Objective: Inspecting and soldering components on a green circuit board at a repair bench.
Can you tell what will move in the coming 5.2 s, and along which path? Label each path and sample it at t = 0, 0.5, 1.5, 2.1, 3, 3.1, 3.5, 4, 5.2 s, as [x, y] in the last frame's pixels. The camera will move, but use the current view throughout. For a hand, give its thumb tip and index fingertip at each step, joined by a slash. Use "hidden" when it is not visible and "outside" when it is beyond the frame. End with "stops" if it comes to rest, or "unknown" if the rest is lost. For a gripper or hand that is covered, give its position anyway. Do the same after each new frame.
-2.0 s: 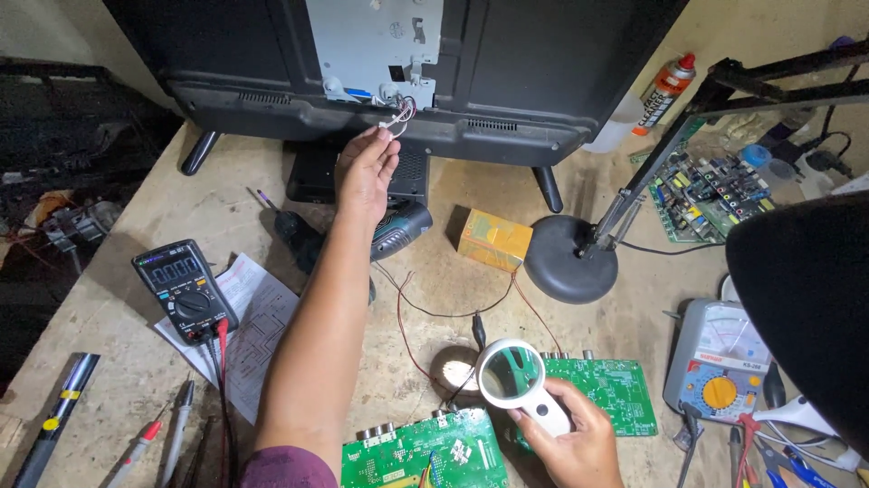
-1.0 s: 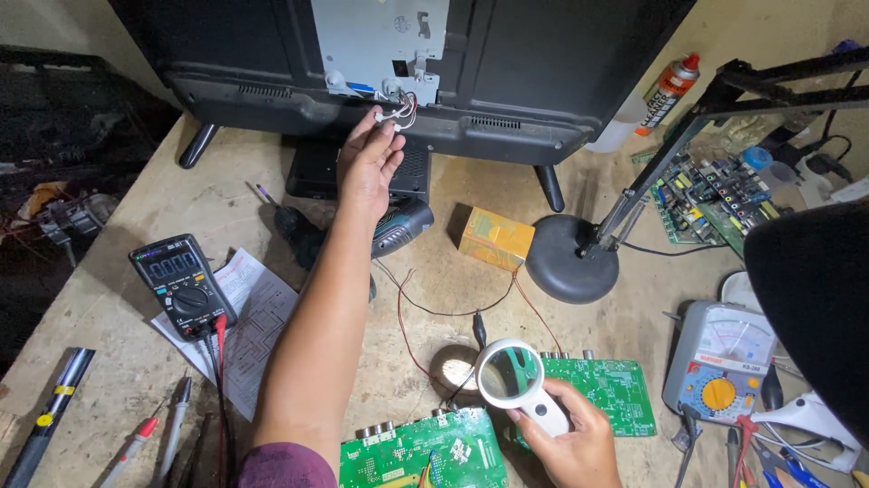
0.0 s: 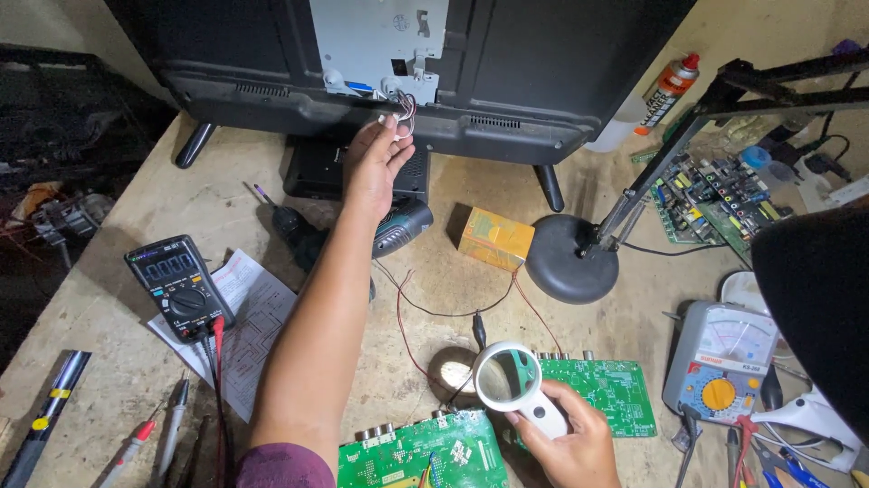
white magnifying glass: [517, 388] [516, 388] [517, 389] [517, 390] [539, 367] [540, 362] [549, 390] outside outside
green circuit board with yellow stripe and soldered wires: [424, 460] [424, 460] [424, 460] [424, 460] [424, 460] [424, 460] [418, 477] stops
left hand: [391, 120]/[396, 121] [399, 130]/[398, 119] [410, 142]/[412, 131] [415, 146]/[414, 134] unknown
right hand: [512, 417]/[527, 389] [511, 416]/[526, 388] [512, 417]/[528, 391] [512, 418]/[528, 391] [534, 396]/[553, 373] [535, 393]/[554, 373] [545, 431]/[566, 394] outside outside

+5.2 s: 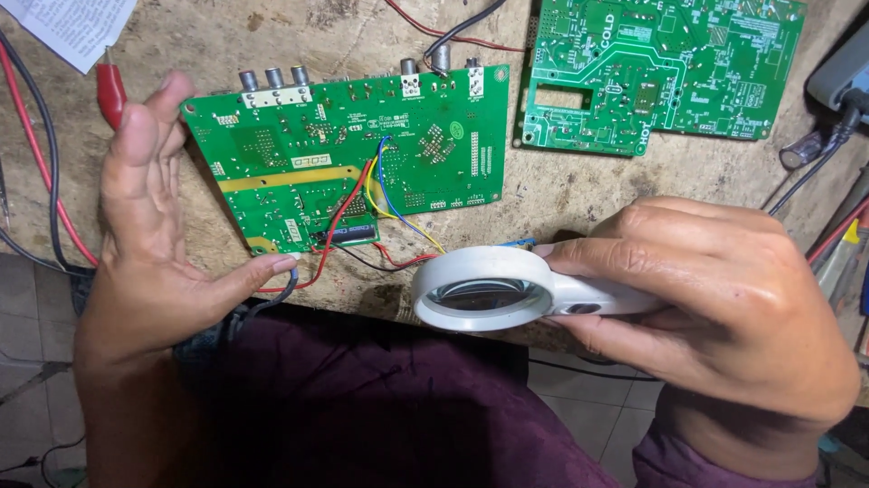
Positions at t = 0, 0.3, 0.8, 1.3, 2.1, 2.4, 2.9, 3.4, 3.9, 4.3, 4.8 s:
white magnifying glass: [516, 289] [511, 288] [513, 289] [513, 289] [516, 293] [514, 293] [584, 238] [526, 220] [502, 277] [527, 271] [527, 280]
left hand: [294, 263]/[140, 111] [292, 262]/[136, 112] [291, 261]/[138, 111] [290, 260]/[136, 109] [286, 258]/[137, 110] [287, 258]/[135, 110] [289, 259]/[129, 111] [286, 266]/[123, 119] [291, 263]/[133, 120] stops
right hand: [560, 319]/[553, 261] [556, 318]/[547, 263] [559, 321]/[548, 264] [557, 322]/[551, 264] [559, 324]/[554, 267] [557, 325]/[552, 268] [590, 295]/[626, 213] [542, 268]/[551, 203] [531, 310]/[533, 256] [562, 304]/[563, 250] [561, 311]/[555, 254]

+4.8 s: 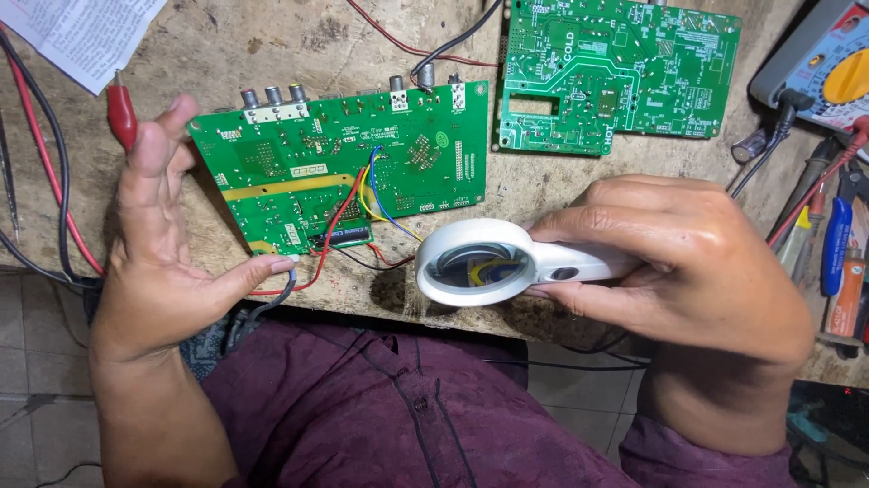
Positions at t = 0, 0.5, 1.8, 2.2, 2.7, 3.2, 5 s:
white magnifying glass: [506, 263] [509, 262] [509, 270] [508, 269] [553, 229] [860, 11] hidden
left hand: [289, 265]/[153, 130] [288, 264]/[148, 128] [286, 263]/[152, 129] [288, 263]/[155, 129] [288, 264]/[146, 122] [273, 279]/[190, 100] [386, 461]/[392, 427]
right hand: [538, 289]/[530, 239] [538, 291]/[532, 242] [536, 292]/[534, 245] [536, 292]/[531, 247] [570, 272]/[585, 208] [808, 86]/outside outside

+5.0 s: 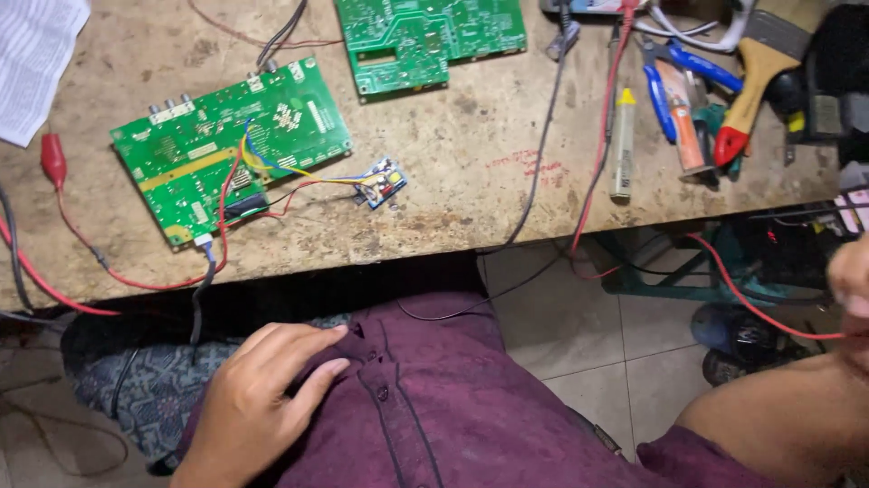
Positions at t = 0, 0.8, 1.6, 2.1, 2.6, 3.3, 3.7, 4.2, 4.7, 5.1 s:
grey test probe with orange tip and red lead: hidden [632, 148] [504, 177] [390, 130] [396, 176] [392, 179] [397, 176] stops
grey test probe with black lead: hidden hidden [349, 283] [232, 184] [254, 177] [264, 172] [263, 170] [261, 168] stops
left hand: [345, 366]/[342, 336] [467, 325]/[473, 302] [349, 238]/[362, 216] [278, 162]/[285, 155] [295, 159]/[291, 151] stops
right hand: [845, 256]/[852, 311] [634, 162]/[640, 169] [512, 296]/[475, 230] [373, 129]/[350, 89] [350, 162]/[357, 150] [348, 171]/[352, 162] stops

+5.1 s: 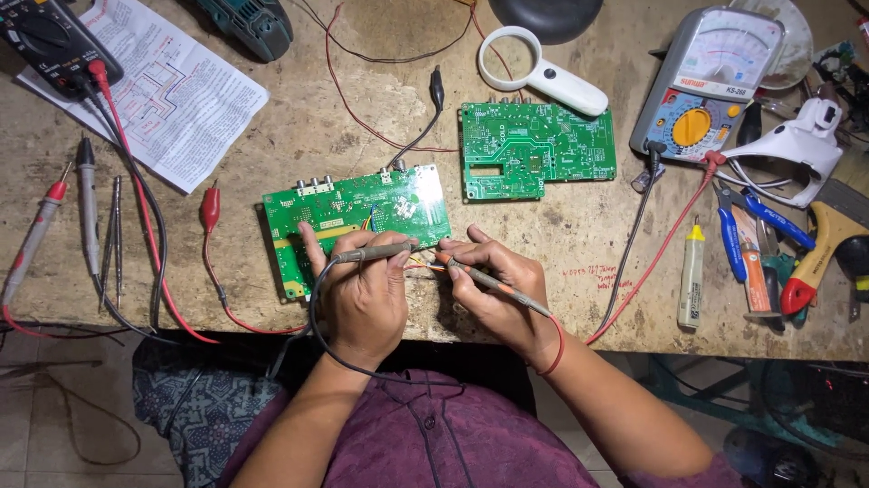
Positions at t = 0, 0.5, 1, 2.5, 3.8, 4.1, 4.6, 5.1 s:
grey test probe with orange tip and red lead: [490, 282] [490, 281] [488, 281] [487, 284] [491, 283] [492, 283] [491, 284] [478, 218]
right hand: [448, 268]/[453, 264] [447, 267]/[452, 263] [447, 267]/[451, 261] [447, 269]/[453, 263] [450, 267]/[457, 263] [451, 267]/[458, 263] [451, 266]/[456, 262] [442, 206]/[444, 198]

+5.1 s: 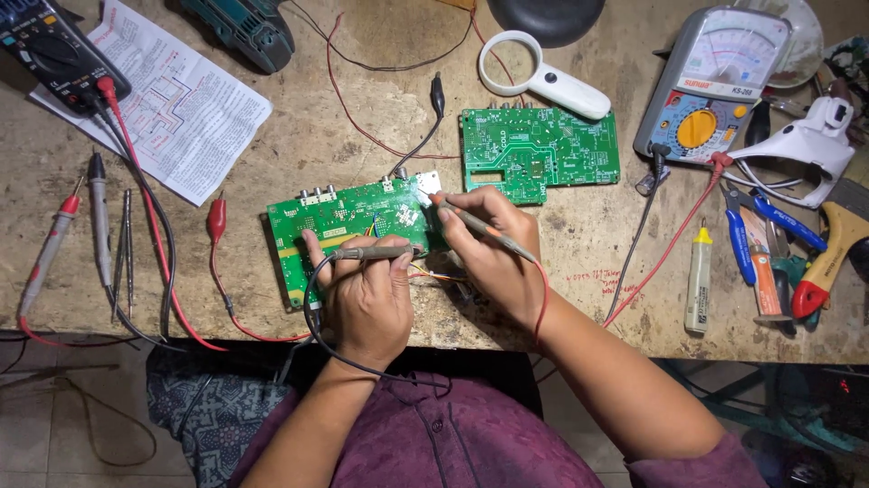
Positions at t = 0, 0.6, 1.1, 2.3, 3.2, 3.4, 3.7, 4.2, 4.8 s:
white magnifying glass: [540, 77] [540, 77] [540, 77] [540, 77] [540, 77] [540, 77] [540, 77] [540, 77] [497, 112]
grey test probe with orange tip and red lead: [481, 225] [470, 228] [467, 226] [465, 217] [469, 213] [471, 212] [472, 213] [553, 189] [588, 145]
grey test probe with black lead: [375, 252] [376, 249] [375, 251] [374, 253] [375, 254] [375, 253] [347, 279] [196, 237] [156, 259]
left hand: [409, 256]/[401, 248] [409, 255]/[401, 244] [409, 254]/[401, 244] [409, 254]/[401, 243] [409, 256]/[402, 244] [409, 255]/[403, 244] [385, 269]/[390, 258] [259, 251]/[252, 275] [273, 253]/[235, 284]
right hand: [444, 214]/[446, 205] [436, 210]/[433, 201] [434, 209]/[432, 202] [432, 204]/[432, 194] [434, 202]/[434, 189] [434, 202]/[434, 189] [442, 200]/[442, 185] [513, 166]/[524, 159] [533, 155]/[568, 141]

